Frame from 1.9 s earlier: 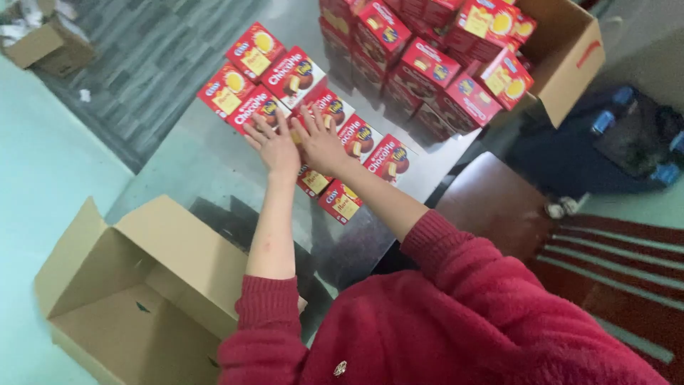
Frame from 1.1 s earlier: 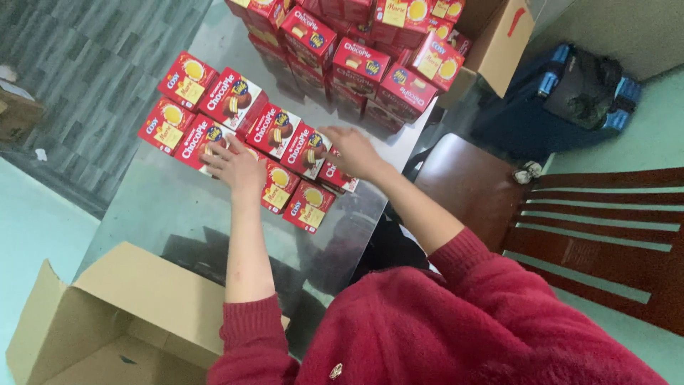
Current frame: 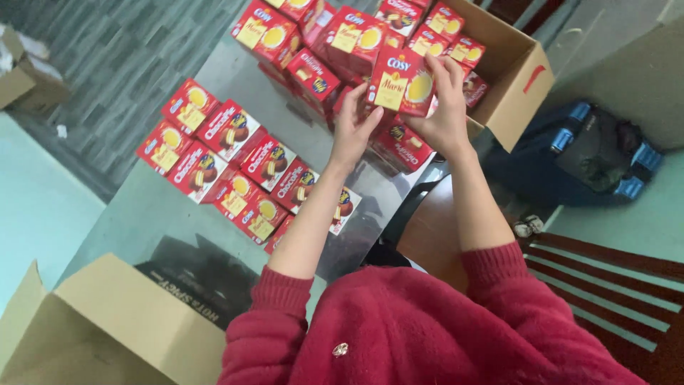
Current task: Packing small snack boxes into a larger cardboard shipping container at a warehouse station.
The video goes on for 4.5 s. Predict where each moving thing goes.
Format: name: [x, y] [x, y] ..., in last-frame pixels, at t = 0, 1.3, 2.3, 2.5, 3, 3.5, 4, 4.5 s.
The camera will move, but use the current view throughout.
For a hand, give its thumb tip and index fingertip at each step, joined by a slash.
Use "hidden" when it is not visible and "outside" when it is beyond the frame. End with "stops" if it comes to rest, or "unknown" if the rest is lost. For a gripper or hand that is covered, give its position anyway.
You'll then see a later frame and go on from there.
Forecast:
red Cosy Marie biscuit box: [402, 81] outside [86, 348] [103, 324] [110, 321] [90, 340] [95, 348] [95, 348]
left hand: [380, 111]/[369, 87] outside [129, 377]/[85, 381] [140, 364]/[99, 364] [147, 359]/[111, 351] [113, 366]/[81, 351] [173, 282]/[142, 256] [352, 200]/[345, 166]
right hand: [397, 106]/[429, 60] outside [103, 356]/[72, 338] [120, 328]/[90, 309] [119, 333]/[99, 323] [101, 350]/[87, 336] [159, 222]/[133, 189] [358, 173]/[381, 125]

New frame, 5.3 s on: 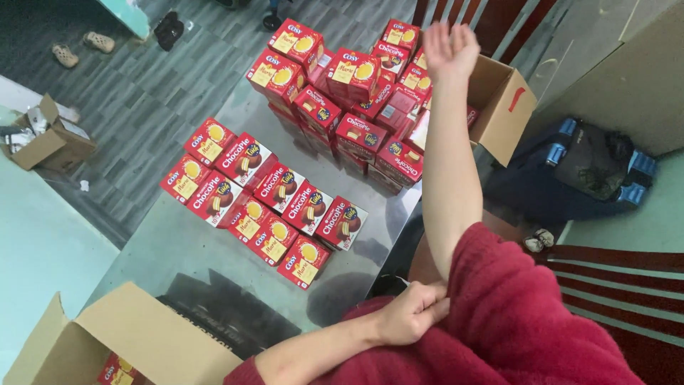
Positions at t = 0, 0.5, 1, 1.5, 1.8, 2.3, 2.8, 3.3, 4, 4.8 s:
red Cosy Marie biscuit box: [423, 130] [423, 130] [423, 130] [428, 140] [443, 127] [317, 192] [158, 332] outside [127, 356] outside
red ChocoPie box: [403, 160] [403, 160] [403, 160] [413, 180] [393, 169] [265, 237] outside outside outside outside
left hand: [454, 303]/[444, 317] [407, 180]/[388, 157] [382, 184]/[402, 139] [388, 197]/[406, 163] [386, 187]/[367, 154] [239, 246]/[256, 231] outside outside outside outside
right hand: [463, 26]/[455, 23] [391, 137]/[426, 92] [395, 188]/[404, 155] [426, 173]/[443, 121] [442, 147]/[460, 114] [350, 185]/[316, 185] [196, 338]/[174, 309] outside [148, 361]/[148, 327] outside/[104, 384]

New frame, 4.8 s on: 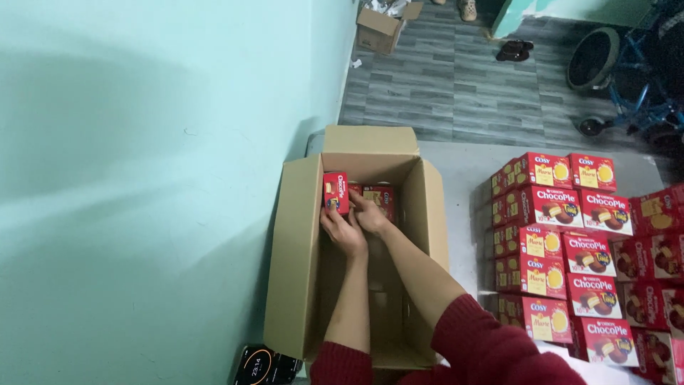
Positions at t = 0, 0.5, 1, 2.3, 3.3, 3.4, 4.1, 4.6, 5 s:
red ChocoPie box: [336, 192] [330, 181] [317, 191] stops
red Cosy Marie biscuit box: outside outside outside outside outside outside outside outside [392, 215]
red ChocoPie box: outside outside outside outside outside outside outside outside [479, 218]
left hand: [351, 209]/[329, 202] [361, 205]/[345, 186] [596, 248]/[605, 216] outside outside outside outside outside/[638, 255] [407, 223]/[366, 219]
right hand: [351, 214]/[346, 190] [375, 217]/[368, 195] [577, 262]/[582, 240] outside outside outside outside outside [480, 240]/[533, 207]

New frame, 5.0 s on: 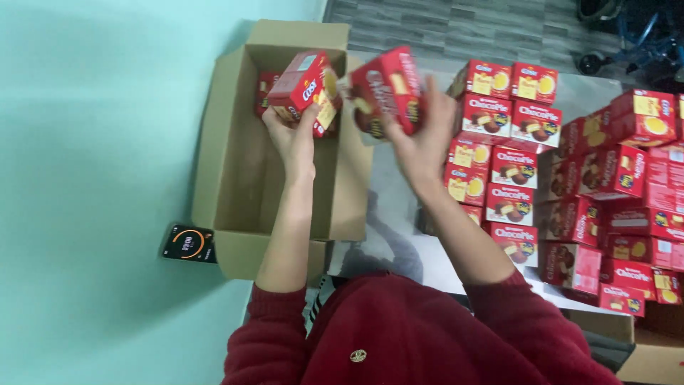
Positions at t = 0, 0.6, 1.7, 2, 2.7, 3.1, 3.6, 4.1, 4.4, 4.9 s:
red Cosy Marie biscuit box: [307, 91] [281, 86] [292, 88] [294, 80] [292, 92] stops
red ChocoPie box: [387, 94] [313, 83] [320, 90] [318, 85] [317, 93] stops
red ChocoPie box: [644, 222] [644, 222] [644, 222] [644, 222] [644, 222] [644, 222] [644, 222] [647, 224] [650, 223] [603, 206]
red Cosy Marie biscuit box: [647, 250] [647, 250] [647, 250] [647, 250] [647, 250] [647, 250] [647, 250] [661, 252] [669, 265] [661, 256]
left hand: [323, 101]/[288, 99] [304, 109]/[267, 103] [310, 110]/[295, 91] [315, 95]/[299, 75] [436, 91]/[433, 52] [588, 219]/[599, 189] [628, 233]/[674, 213] [633, 232]/[683, 212] [678, 240]/outside [643, 178]/[639, 173]
right hand: [387, 117]/[433, 78] [299, 104]/[326, 75] [289, 95]/[314, 83] [275, 106]/[290, 96] [440, 107]/[447, 87] [643, 207]/[666, 189] [626, 251]/outside [648, 257]/outside outside outside

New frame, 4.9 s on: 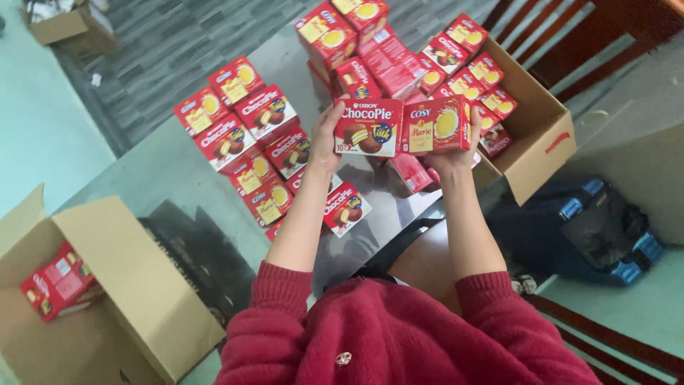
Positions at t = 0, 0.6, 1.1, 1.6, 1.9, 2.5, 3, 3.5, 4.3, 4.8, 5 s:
red ChocoPie box: [369, 127] [294, 153] [158, 203] outside outside [17, 299] outside [1, 296] outside stops
red Cosy Marie biscuit box: [436, 125] [334, 138] [180, 175] [15, 304] [7, 312] [29, 281] [31, 275] [35, 272] [35, 279] stops
left hand: [344, 105]/[346, 97] [254, 153]/[249, 138] [182, 246]/[95, 210] outside outside [33, 319]/[4, 328] [36, 328]/outside [59, 317]/outside [20, 329]/outside [50, 311]/outside [63, 301]/[18, 296]
right hand: [475, 110]/[440, 104] [351, 122]/[320, 124] [194, 196]/[149, 171] outside/[2, 322] outside [28, 313]/[27, 289] [62, 316]/[22, 288] [71, 311]/[17, 289] [42, 308]/outside [70, 321]/[38, 310] [131, 265]/[109, 249]

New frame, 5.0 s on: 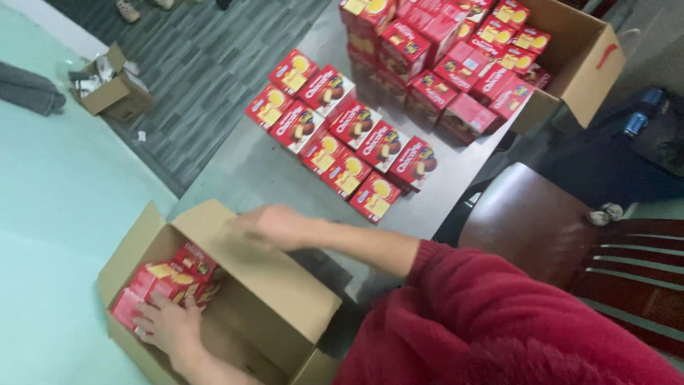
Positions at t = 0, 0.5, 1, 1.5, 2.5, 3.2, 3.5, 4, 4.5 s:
red Cosy Marie biscuit box: [367, 7] [367, 7] [362, 2] [359, 10] [208, 179] [113, 352] [133, 352] [157, 360] [196, 310]
red Cosy Marie biscuit box: outside outside outside outside [255, 121] [162, 260] [165, 254] [169, 261] [169, 261]
left hand: [188, 294]/[151, 295] [366, 105]/[346, 82] [359, 12]/[336, 43] [367, 27]/[337, 36] [228, 184]/[191, 180] [125, 341]/[91, 369] [142, 339]/[108, 366] [188, 343]/[147, 355] [206, 312]/[190, 317]
right hand: [246, 240]/[225, 228] [403, 45]/[415, 12] outside outside [271, 145]/[242, 100] [162, 281]/[143, 255] [164, 280]/[147, 260] [188, 314]/[166, 308] [210, 307]/[204, 308]

